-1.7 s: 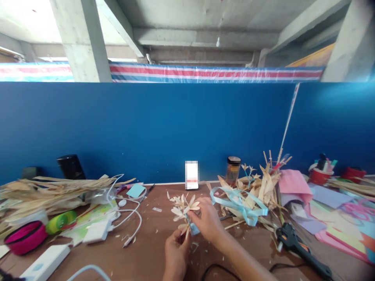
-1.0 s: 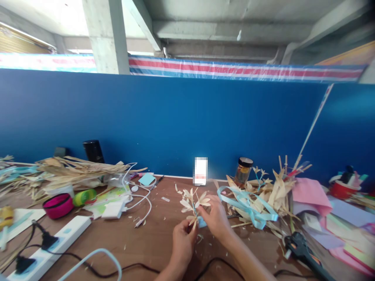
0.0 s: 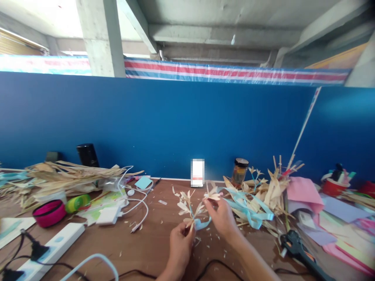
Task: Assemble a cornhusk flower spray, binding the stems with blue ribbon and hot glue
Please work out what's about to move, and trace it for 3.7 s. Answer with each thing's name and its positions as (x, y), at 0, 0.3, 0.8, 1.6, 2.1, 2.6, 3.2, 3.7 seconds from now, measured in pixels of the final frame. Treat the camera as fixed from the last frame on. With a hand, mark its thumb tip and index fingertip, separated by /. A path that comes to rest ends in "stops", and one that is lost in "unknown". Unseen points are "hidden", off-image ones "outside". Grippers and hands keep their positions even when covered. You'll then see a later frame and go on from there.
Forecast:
cornhusk flower spray: (189, 208) (190, 208) (190, 209) (189, 210) (190, 211) (195, 213) (194, 216) (180, 205)
small cornhusk flower sprig: (212, 194) (210, 203) (218, 211) (224, 214) stops
left hand: (198, 222)/(199, 228) (198, 223)/(198, 228) (196, 224)/(196, 230) (196, 223)/(194, 228) (196, 224)/(196, 227) (199, 228)/(199, 234) (199, 228)/(199, 235) (187, 217)/(185, 219)
right hand: (207, 200)/(205, 200) (216, 212)/(215, 216) (221, 220)/(220, 219) (240, 201)/(236, 199) (206, 223)/(206, 216) (202, 226)/(201, 231) (200, 226)/(200, 230) (209, 225)/(207, 221)

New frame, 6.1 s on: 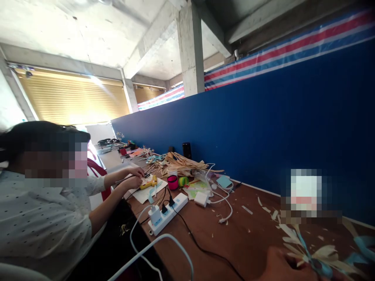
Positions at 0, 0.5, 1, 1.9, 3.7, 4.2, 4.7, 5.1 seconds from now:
cornhusk flower spray: hidden (308, 249) (290, 234) (306, 243) (302, 240) (302, 238) (311, 246) (311, 247)
light blue ribbon: (360, 248) (360, 248) (360, 248) outside outside outside outside outside
black hot glue gun: hidden hidden hidden hidden hidden outside (370, 269) outside

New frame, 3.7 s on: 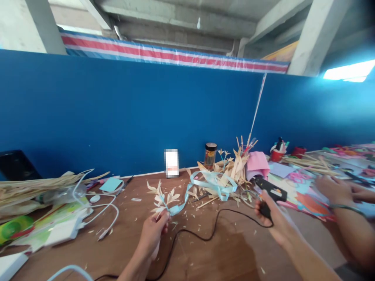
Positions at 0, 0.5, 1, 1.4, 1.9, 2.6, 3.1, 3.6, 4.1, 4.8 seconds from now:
cornhusk flower spray: (164, 201) (164, 200) (168, 202) (168, 202) (173, 204) (176, 203) (175, 203) (171, 200) (172, 199) (175, 202)
black hot glue gun: (268, 192) (202, 189) (187, 194) (193, 193) (188, 195) stops
left hand: (172, 213)/(170, 218) (171, 211)/(170, 214) (175, 211)/(177, 214) (174, 212)/(175, 217) (179, 213)/(180, 221) (181, 214)/(180, 223) (181, 214)/(180, 224) (175, 213)/(175, 219) (176, 212)/(176, 218) (179, 217)/(179, 219)
right hand: (258, 193)/(259, 198) (197, 196)/(201, 191) (181, 207)/(186, 195) (182, 206)/(187, 198) (177, 213)/(183, 202) (179, 211)/(184, 204) (178, 210)/(183, 205) (180, 208)/(183, 203) (180, 207)/(182, 202) (177, 211)/(183, 203)

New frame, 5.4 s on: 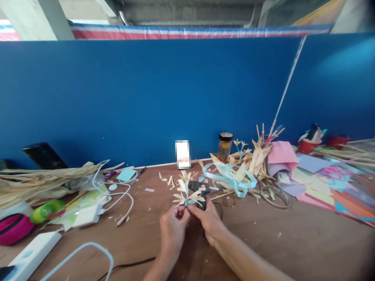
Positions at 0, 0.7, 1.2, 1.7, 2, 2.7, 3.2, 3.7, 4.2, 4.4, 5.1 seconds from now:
cornhusk flower spray: (187, 194) (185, 193) (187, 195) (190, 194) (189, 194) (168, 185) stops
light blue ribbon: (229, 176) (229, 176) (229, 177) (229, 177) (228, 177) (222, 179) stops
black hot glue gun: (200, 190) (200, 189) (201, 188) (201, 186) (201, 187) (217, 179) (190, 203) (191, 202) (190, 202) (194, 200) (191, 195)
left hand: (189, 209)/(190, 211) (188, 207)/(189, 209) (192, 210)/(192, 214) (192, 209)/(192, 217) (191, 209)/(192, 218) (173, 200)/(174, 204) (171, 200)/(173, 205) (173, 201)/(174, 205) (173, 200)/(174, 204) (172, 201)/(173, 204) (174, 201)/(175, 206)
right hand: (190, 206)/(197, 194) (190, 205)/(195, 194) (190, 205)/(195, 197) (191, 203)/(195, 199) (191, 203)/(195, 199) (217, 187)/(212, 193) (197, 207)/(192, 217) (196, 206)/(192, 215) (195, 207)/(193, 216) (198, 205)/(193, 212) (198, 201)/(190, 206)

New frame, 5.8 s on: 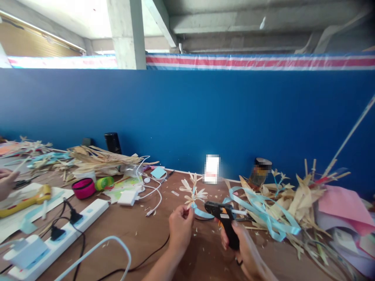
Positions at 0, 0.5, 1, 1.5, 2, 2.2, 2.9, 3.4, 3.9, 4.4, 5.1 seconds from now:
black hot glue gun: (222, 215) (218, 216) (216, 217) stops
right hand: (235, 218)/(218, 225) (229, 220)/(215, 225) (227, 222)/(217, 230) (226, 223)/(216, 233) (224, 225)/(216, 234) (226, 223)/(217, 233) stops

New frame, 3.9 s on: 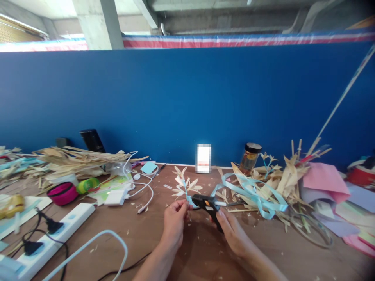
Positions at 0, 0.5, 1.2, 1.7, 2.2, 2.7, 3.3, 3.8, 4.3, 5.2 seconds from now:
cornhusk flower spray: (185, 186) (187, 187) (188, 187) (187, 186) (188, 187) (195, 173) (196, 180) stops
black hot glue gun: (207, 205) (208, 205) (207, 206) (208, 205) (222, 194) (224, 192) (216, 198) stops
left hand: (190, 201)/(190, 203) (192, 202)/(192, 206) (192, 202)/(192, 206) (191, 202)/(191, 203) (192, 203)/(193, 207) (200, 189)/(200, 193) (200, 194)/(200, 197) stops
right hand: (217, 210)/(211, 221) (217, 210)/(210, 220) (217, 210)/(210, 220) (218, 209)/(210, 219) (225, 207)/(220, 205) (226, 201)/(216, 198) (214, 203)/(210, 200) (214, 203)/(212, 202) (215, 202)/(214, 207) (215, 201)/(213, 205)

